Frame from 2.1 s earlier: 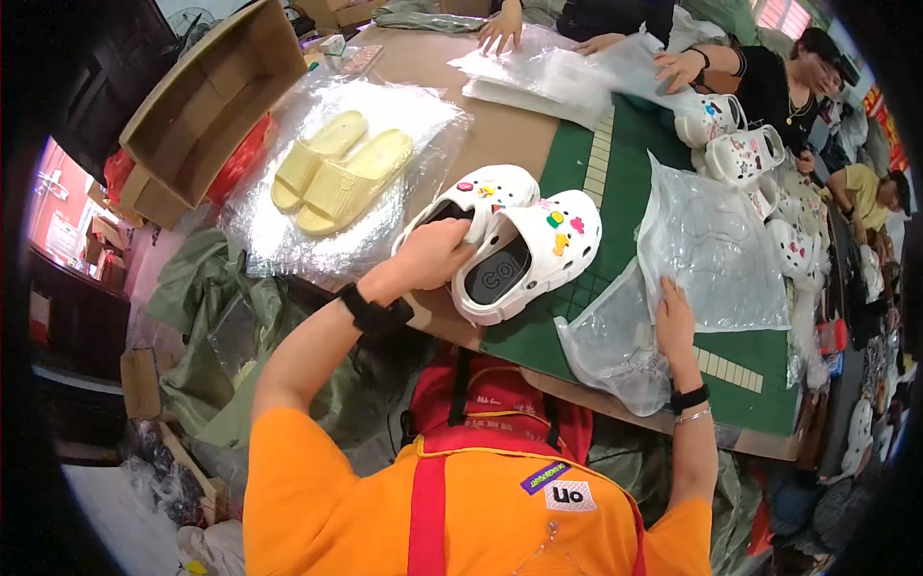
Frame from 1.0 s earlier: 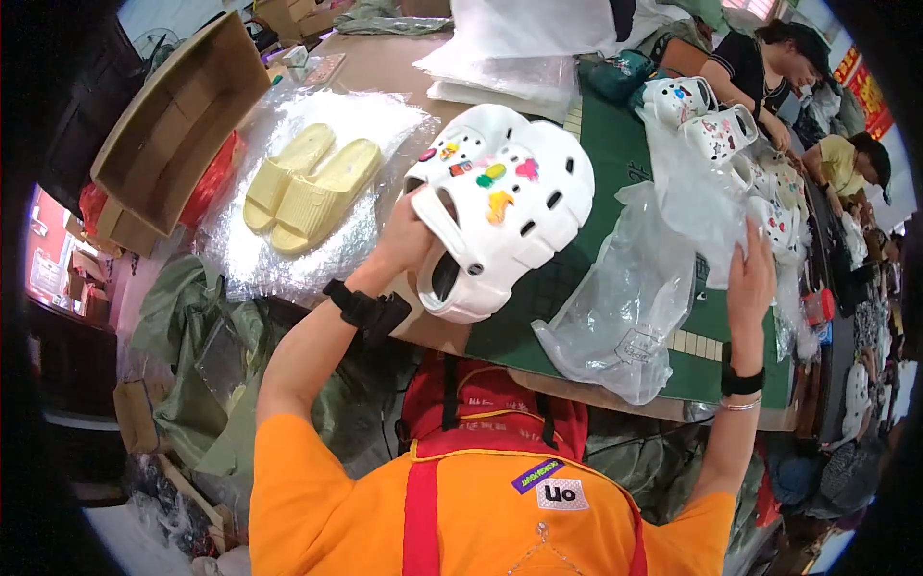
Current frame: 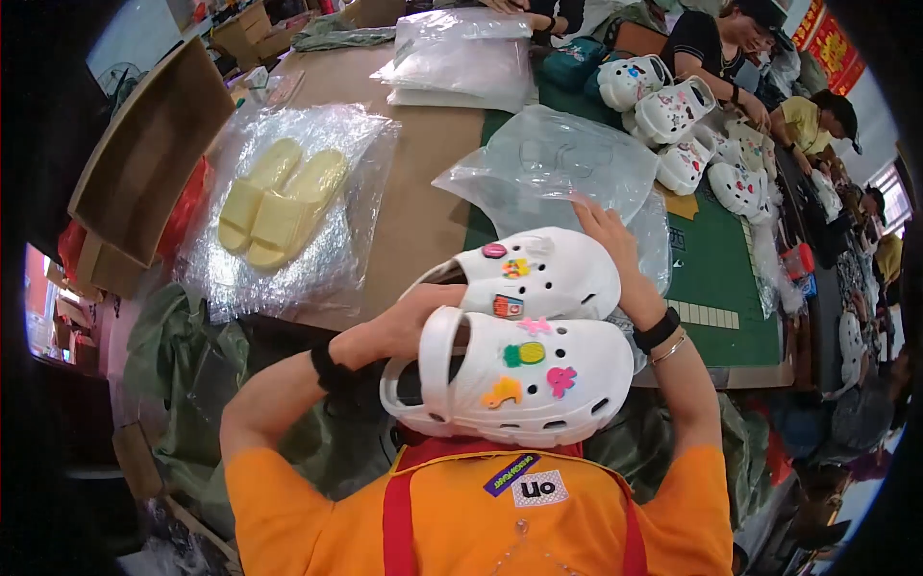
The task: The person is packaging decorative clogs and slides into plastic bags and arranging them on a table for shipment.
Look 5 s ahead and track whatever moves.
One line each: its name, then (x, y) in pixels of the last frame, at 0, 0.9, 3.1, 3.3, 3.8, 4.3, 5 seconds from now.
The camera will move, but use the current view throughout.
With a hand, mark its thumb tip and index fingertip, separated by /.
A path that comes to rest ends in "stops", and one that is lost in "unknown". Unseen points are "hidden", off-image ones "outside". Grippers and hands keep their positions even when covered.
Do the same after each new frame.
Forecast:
pair of white clogs with pineapple and pink charms: (512, 338) (481, 268) (469, 264) (463, 255) (461, 262) (468, 270) (472, 269)
translucent zip bag with barcode: (555, 173) (577, 179) (577, 212) (572, 207) (568, 202) (571, 206) (586, 209)
left hand: (472, 343)/(492, 307) (447, 256)/(461, 239) (461, 308)/(472, 273) (494, 320)/(509, 279) (491, 311)/(499, 274) (426, 356)/(427, 346) (461, 287)/(444, 261)
right hand: (575, 243)/(576, 200) (569, 268)/(561, 233) (526, 259)/(524, 250) (525, 262)/(524, 252) (519, 265)/(516, 251) (519, 269)/(514, 255) (497, 267)/(489, 244)

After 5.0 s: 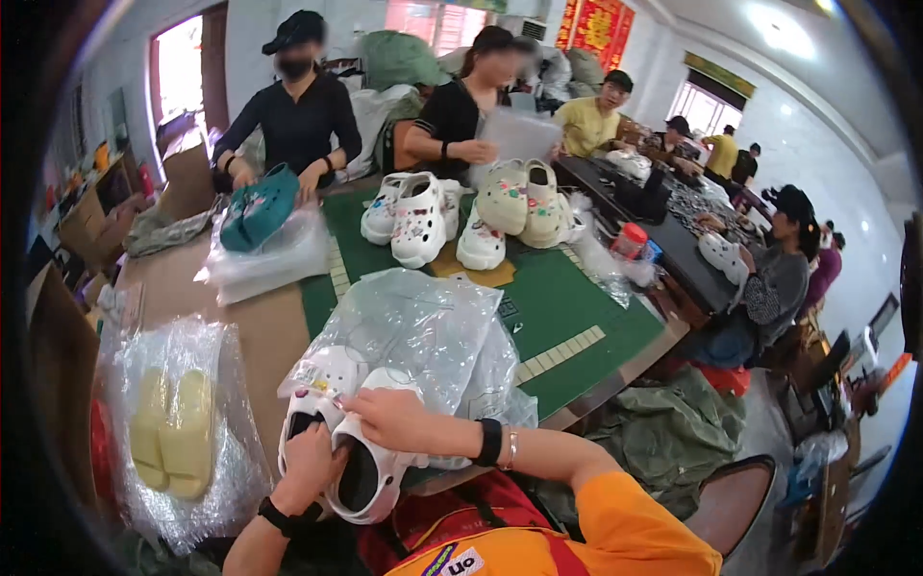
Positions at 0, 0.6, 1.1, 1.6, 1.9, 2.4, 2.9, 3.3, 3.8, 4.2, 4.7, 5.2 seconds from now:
pair of white clogs with pineapple and pink charms: (350, 429) (347, 410) (321, 403) (341, 403) (344, 402) (339, 344) (347, 328) (341, 350) (327, 278) (320, 408) (316, 387) (316, 387)
translucent zip bag with barcode: (411, 338) (385, 310) (325, 336) (326, 347) (327, 348) (333, 397) (352, 388) (326, 334) (302, 281) (323, 427) (323, 438) (321, 418)
left hand: (349, 448)/(325, 433) (336, 436)/(330, 422) (305, 415)/(306, 419) (268, 429)/(260, 409) (279, 422)/(281, 413) (208, 350)/(212, 332) (234, 339)/(239, 320) (177, 274)/(191, 256) (154, 237)/(161, 224) (223, 473)/(223, 461) (359, 513)/(356, 503) (342, 458)/(340, 454)
right hand: (365, 421)/(350, 406) (311, 429)/(298, 420) (369, 430)/(355, 393) (419, 416)/(411, 388) (414, 406)/(414, 393) (437, 327)/(433, 326) (439, 303)/(431, 303) (459, 230)/(439, 232) (424, 188)/(414, 183) (430, 488)/(425, 485) (438, 501)/(435, 495) (436, 475)/(430, 458)

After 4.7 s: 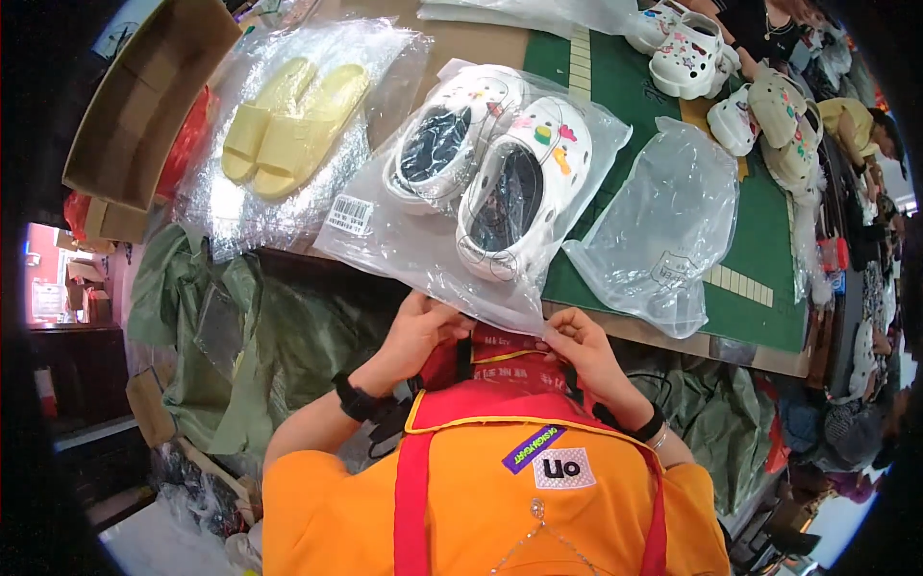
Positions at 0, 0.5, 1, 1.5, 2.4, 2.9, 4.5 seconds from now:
pair of white clogs with pineapple and pink charms: (486, 166) (486, 166) (486, 166) (486, 166) (486, 166) (486, 166) outside
translucent zip bag with barcode: (473, 194) (489, 173) (496, 187) (488, 181) (493, 180) (493, 169) outside
left hand: (456, 299)/(459, 284) (479, 227)/(478, 223) (485, 330)/(493, 322) (567, 326)/(572, 312) (376, 232)/(376, 226) (351, 174)/(363, 161) (334, 8)/(347, 7)
right hand: (547, 337)/(547, 328) (568, 310)/(571, 287) (583, 308)/(571, 292) (590, 313)/(590, 288) (608, 310)/(624, 287) (591, 279)/(601, 238) (649, 276)/(666, 247)

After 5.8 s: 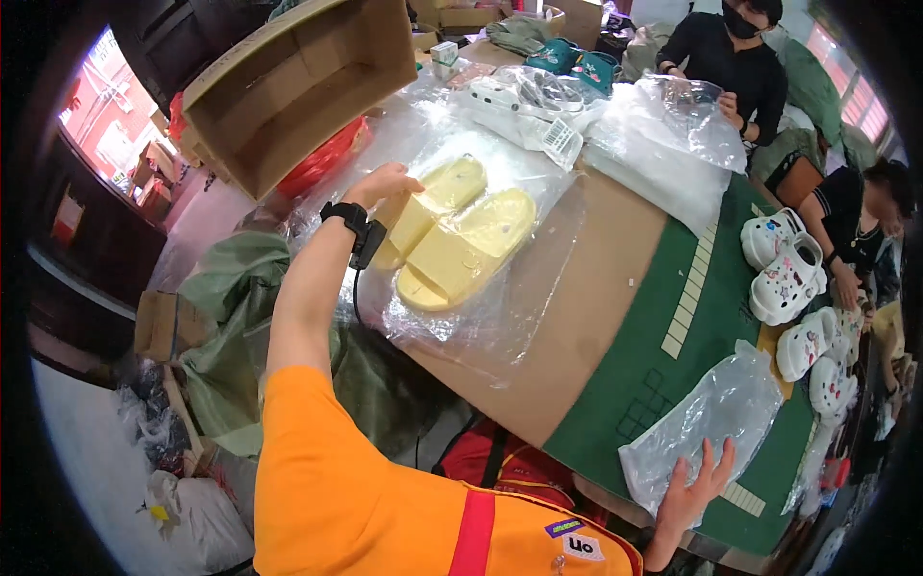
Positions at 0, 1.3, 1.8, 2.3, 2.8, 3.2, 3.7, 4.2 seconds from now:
bagged pair of yellow slides: (451, 235) (555, 283) (588, 466) (384, 438) (267, 369) hidden hidden hidden
left hand: (421, 181)/(405, 163) (514, 207)/(500, 183) (582, 461)/(681, 344) (410, 354)/(430, 302) (250, 335)/(252, 322) (295, 299)/(296, 290) (480, 345)/(494, 325) (625, 444)/(651, 413)
right hand: (683, 464)/(708, 443) (598, 406)/(658, 348) (628, 407)/(621, 382) (652, 436)/(656, 374) (510, 445)/(508, 427) (551, 465)/(553, 443) (680, 493)/(709, 484) (672, 490)/(697, 486)

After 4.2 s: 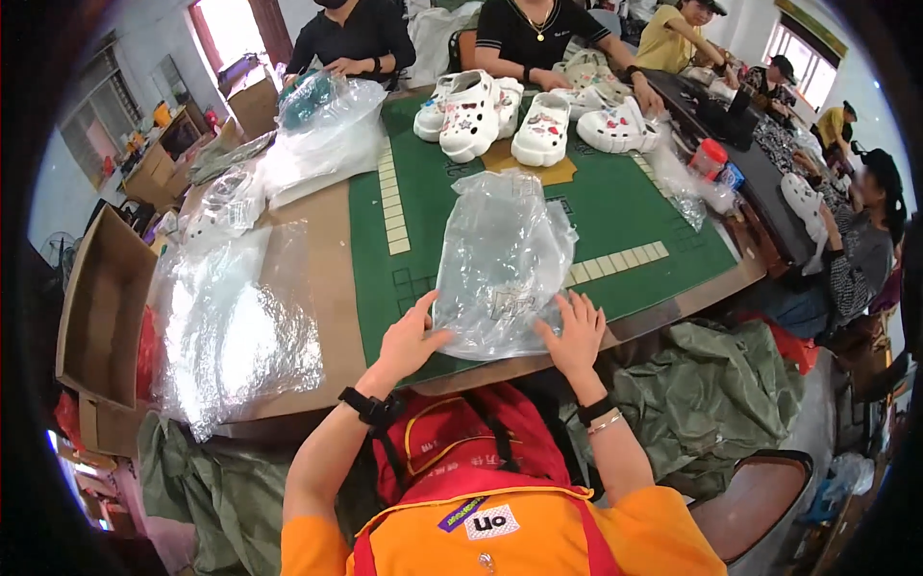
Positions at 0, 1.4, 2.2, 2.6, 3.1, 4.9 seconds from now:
translucent zip bag with printed logo: (502, 266) (478, 272) stops
pair of white clogs with blue flower and star charms: (459, 112) (459, 112) (459, 112) (459, 112) (462, 99) (439, 104)
left hand: (441, 333)/(435, 295) (426, 324)/(428, 300) (444, 182)/(444, 165) (417, 121)/(400, 133) (440, 109)/(438, 122) (452, 118)/(433, 112)
right hand: (540, 322)/(561, 297) (564, 325)/(572, 304) (555, 334)/(561, 305) (553, 341)/(558, 312) (552, 340)/(559, 316) (547, 344)/(555, 320)

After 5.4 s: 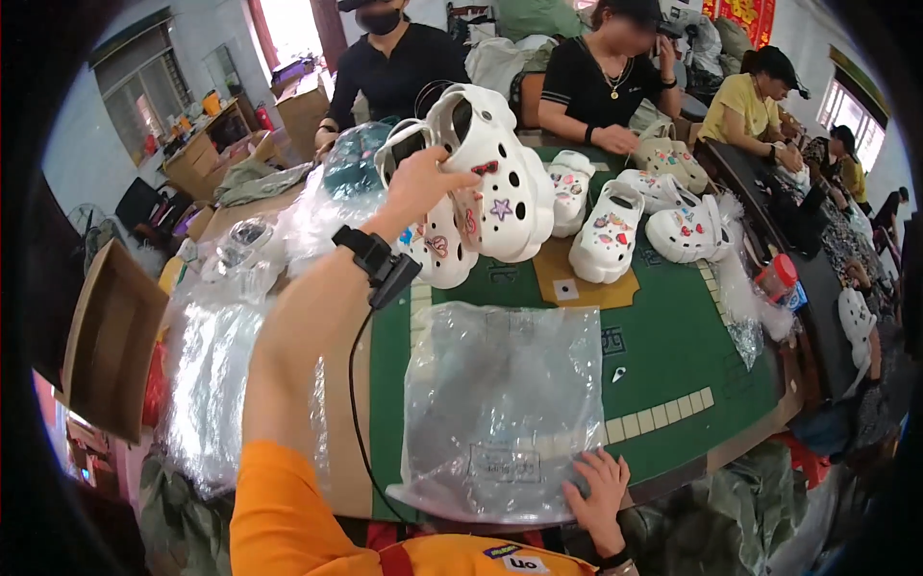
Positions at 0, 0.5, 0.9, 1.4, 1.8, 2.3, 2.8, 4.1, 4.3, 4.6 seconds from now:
translucent zip bag with printed logo: (502, 410) (502, 410) (502, 410) (502, 410) (502, 410) (502, 410) (496, 405) (493, 412) (502, 384) (575, 332)
pair of white clogs with blue flower and star charms: (464, 194) (354, 356) (353, 377) (353, 371) (351, 383) (344, 325) (347, 357) (292, 317) (228, 332) (343, 502)
left hand: (473, 184)/(447, 172) (346, 297)/(337, 302) (301, 326)/(306, 301) (325, 332)/(338, 316) (322, 344)/(333, 332) (316, 301)/(314, 292) (315, 329)/(323, 314) (257, 310)/(266, 293) (222, 357)/(227, 331) (281, 444)/(299, 410)
right hand: (564, 487)/(577, 467) (569, 483)/(578, 460) (564, 513)/(558, 490) (596, 499)/(607, 467) (573, 510)/(581, 484) (574, 510)/(575, 499) (563, 496)/(565, 481) (577, 472)/(586, 429) (600, 432)/(643, 377) (527, 431)/(526, 389)

